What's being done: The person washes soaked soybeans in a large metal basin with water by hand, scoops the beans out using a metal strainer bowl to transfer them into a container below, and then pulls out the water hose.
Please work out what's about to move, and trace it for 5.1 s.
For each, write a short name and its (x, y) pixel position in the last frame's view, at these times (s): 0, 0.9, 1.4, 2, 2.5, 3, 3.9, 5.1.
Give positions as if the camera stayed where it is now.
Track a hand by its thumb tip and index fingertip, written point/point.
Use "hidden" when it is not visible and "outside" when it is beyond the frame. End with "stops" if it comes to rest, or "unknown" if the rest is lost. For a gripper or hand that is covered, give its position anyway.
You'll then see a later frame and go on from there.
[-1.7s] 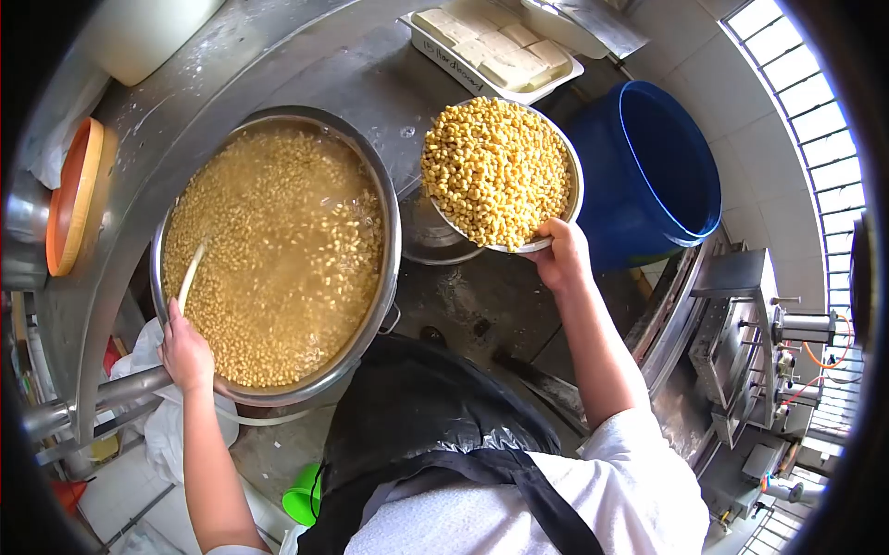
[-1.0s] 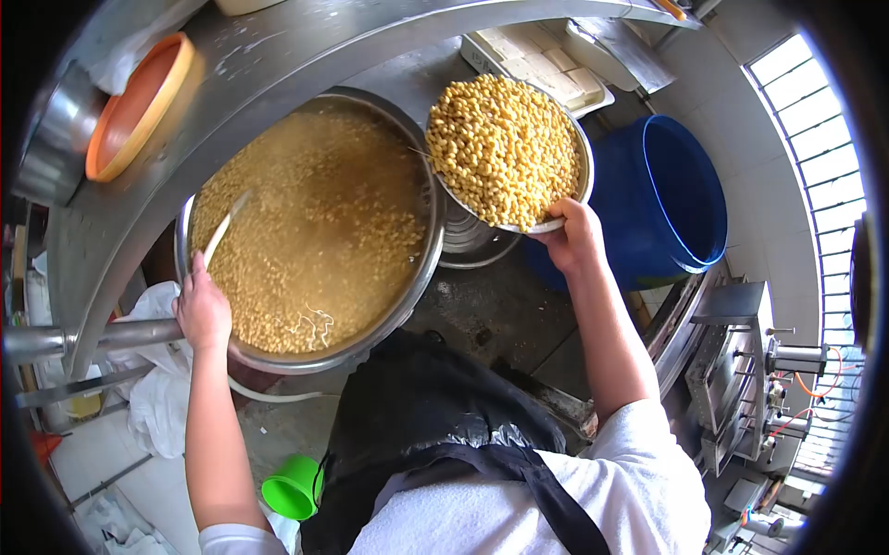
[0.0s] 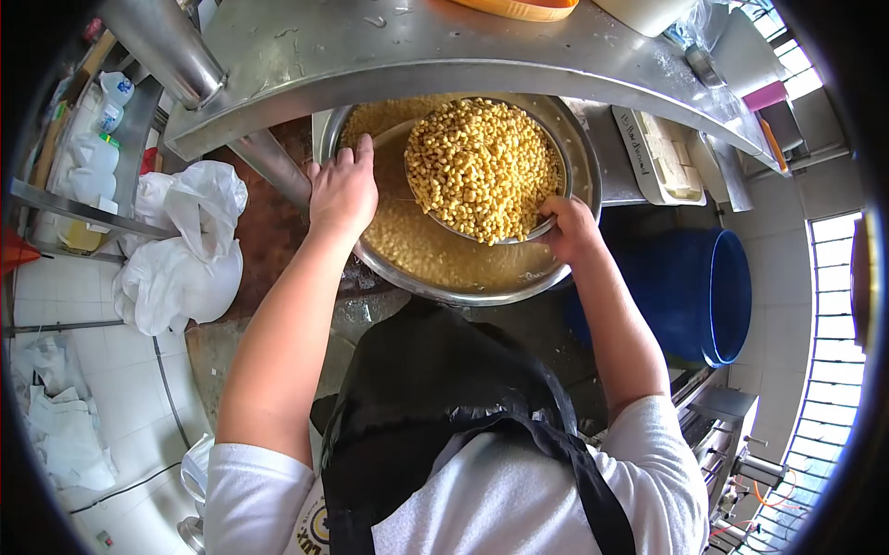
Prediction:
left hand: (358, 171)/(363, 136) (391, 177)/(391, 137) (392, 176)/(389, 136) (392, 174)/(386, 135) (388, 172)/(383, 132) stops
right hand: (543, 205)/(534, 190) (559, 184)/(564, 172) (477, 225)/(469, 218) (475, 220)/(467, 212) (484, 207)/(484, 201) (608, 331)/(610, 329) (563, 223)/(567, 219) (621, 293)/(623, 292)

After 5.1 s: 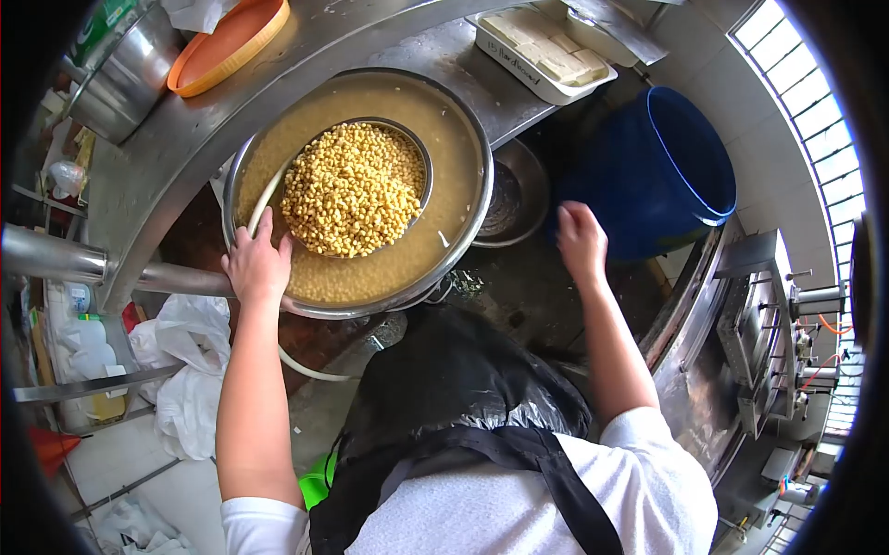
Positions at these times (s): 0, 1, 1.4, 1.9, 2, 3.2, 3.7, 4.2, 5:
metal strainer bowl: (357, 187) (346, 194) (340, 191) (339, 163) (400, 131) (493, 161) (512, 177) (510, 198) (271, 151)
left hand: (285, 240)/(266, 209) (269, 247)/(268, 238) (267, 253)/(262, 242) (252, 254)/(243, 251) (260, 249)/(249, 247) (237, 267)/(224, 262) (236, 267)/(224, 258) (226, 273)/(216, 252) (209, 288)/(202, 259)
right hand: (560, 213)/(564, 211) (395, 189)/(400, 191) (385, 191)/(385, 195) (393, 174)/(390, 180) (457, 151)/(448, 156) (506, 180)/(506, 154) (518, 197)/(535, 190) (529, 235)/(532, 231) (300, 151)/(270, 110)

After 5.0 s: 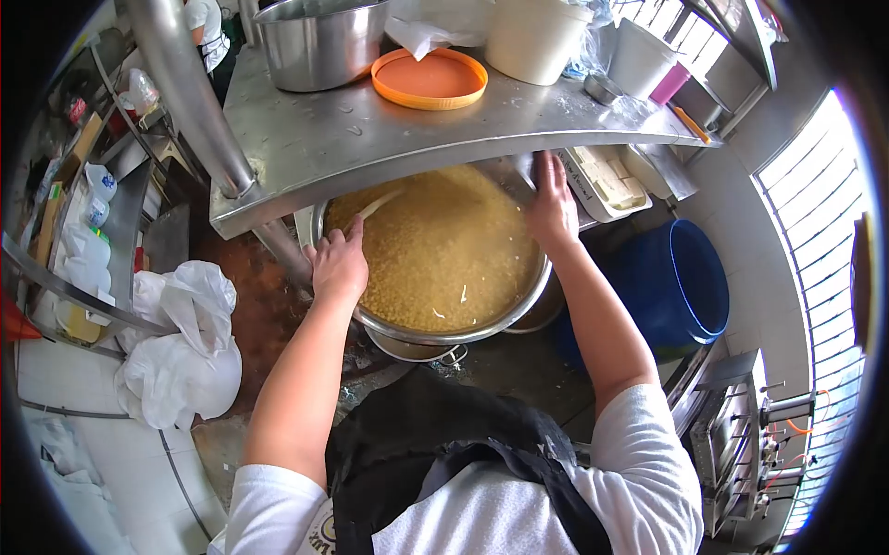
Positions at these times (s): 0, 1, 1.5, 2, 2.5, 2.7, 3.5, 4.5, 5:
metal strainer bowl: (520, 175) (486, 216) (466, 234) (435, 251) (432, 245) (436, 243) stops
right hand: (538, 191)/(544, 147) (521, 227)/(516, 195) (497, 251)/(494, 228) (465, 262)/(464, 265) (467, 265)/(462, 265) (469, 263)/(464, 260) (441, 253)/(448, 224) (484, 248)/(487, 248) (470, 244)/(480, 252)

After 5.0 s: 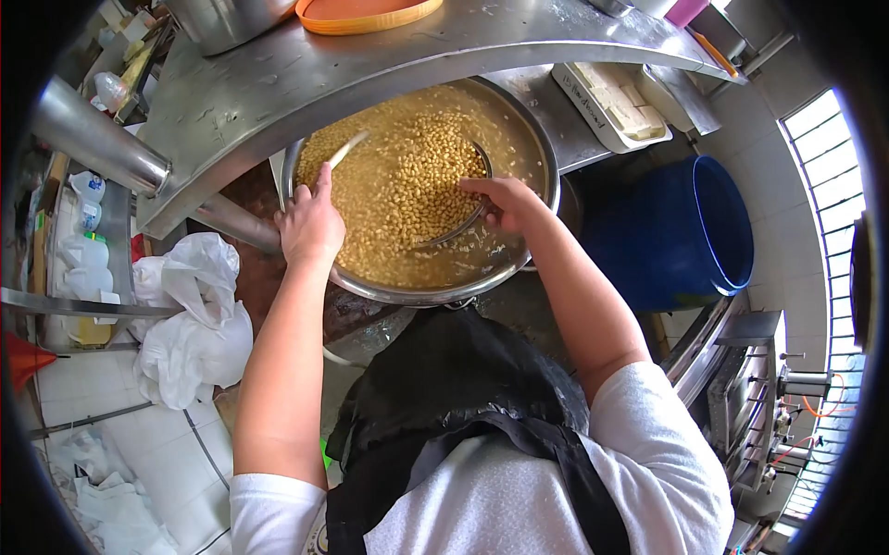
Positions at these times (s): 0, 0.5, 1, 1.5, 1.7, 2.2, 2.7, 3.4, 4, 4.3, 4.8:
metal strainer bowl: (428, 187) (421, 187) (417, 183) (406, 178) (404, 178) (411, 184) (426, 181) (570, 157) (595, 211) (574, 197) (584, 173)
left hand: (323, 207)/(322, 167) (322, 208)/(321, 168) (322, 208)/(321, 168) (327, 206)/(326, 165) (329, 207)/(326, 166) (323, 207)/(323, 166) (315, 205)/(308, 165) (309, 201)/(303, 169) (303, 199)/(297, 170) stops
right hand: (461, 183)/(474, 192) (455, 177)/(456, 190) (453, 171)/(463, 180) (441, 171)/(469, 175) (444, 168)/(466, 168) (468, 175)/(455, 186) (489, 179)/(470, 181) (619, 193)/(599, 181) (617, 221)/(612, 227) (583, 209)/(602, 199) (586, 190)/(595, 166)

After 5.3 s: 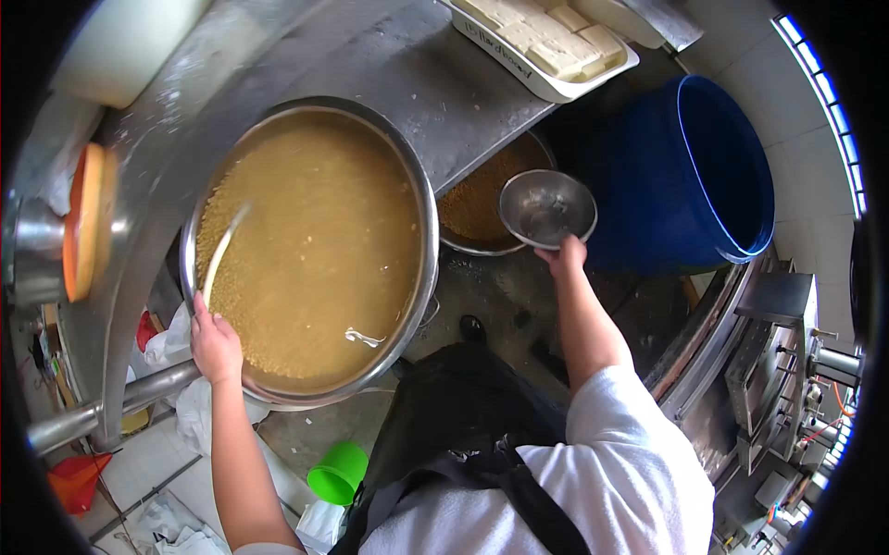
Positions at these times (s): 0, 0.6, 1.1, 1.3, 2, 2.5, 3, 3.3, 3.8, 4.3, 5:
metal strainer bowl: (547, 210) (408, 184) (246, 205) (262, 196) (310, 199) (285, 241) (284, 265) (280, 277) (286, 279) (292, 277) (269, 294)
left hand: (215, 317)/(195, 291) (212, 325)/(195, 296) stops
right hand: (563, 233)/(567, 224) (491, 234)/(492, 197) (278, 195)/(228, 171) (300, 192)/(243, 171) (345, 192)/(319, 137) (339, 240)/(315, 186) (327, 277)/(318, 238) (316, 286)/(316, 260) (326, 285)/(340, 284) (331, 270)/(340, 271) (310, 285)/(314, 261)

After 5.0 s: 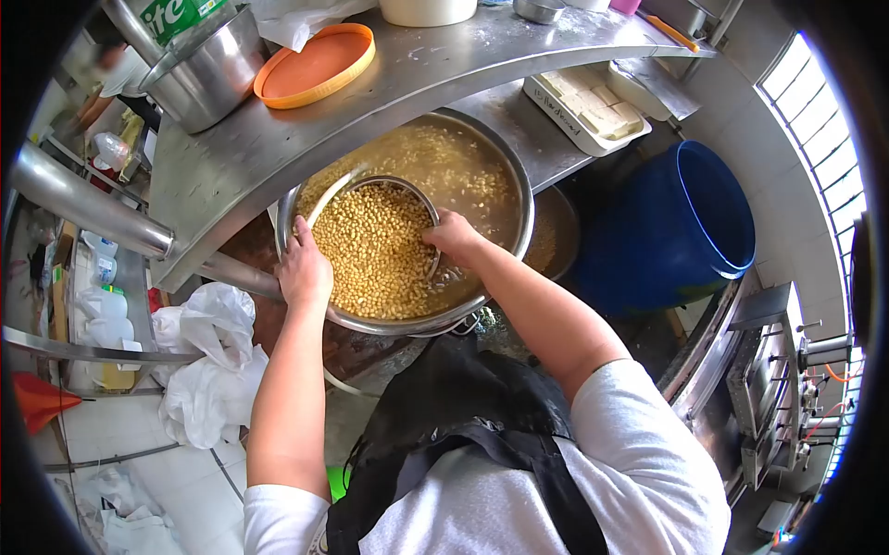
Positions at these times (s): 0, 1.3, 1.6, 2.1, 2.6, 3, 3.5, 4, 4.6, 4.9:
metal strainer bowl: (378, 240) (370, 238) (390, 232) (430, 210) (549, 179) (601, 212) (566, 204) (585, 202) (618, 213) (547, 154)
right hand: (426, 235)/(425, 222) (414, 240)/(413, 226) (436, 236)/(432, 218) (480, 231)/(478, 200) (591, 220)/(581, 204) (619, 240)/(616, 231) (581, 216)/(590, 191) (582, 219)/(607, 206) (631, 251)/(627, 243) (582, 194)/(583, 177)

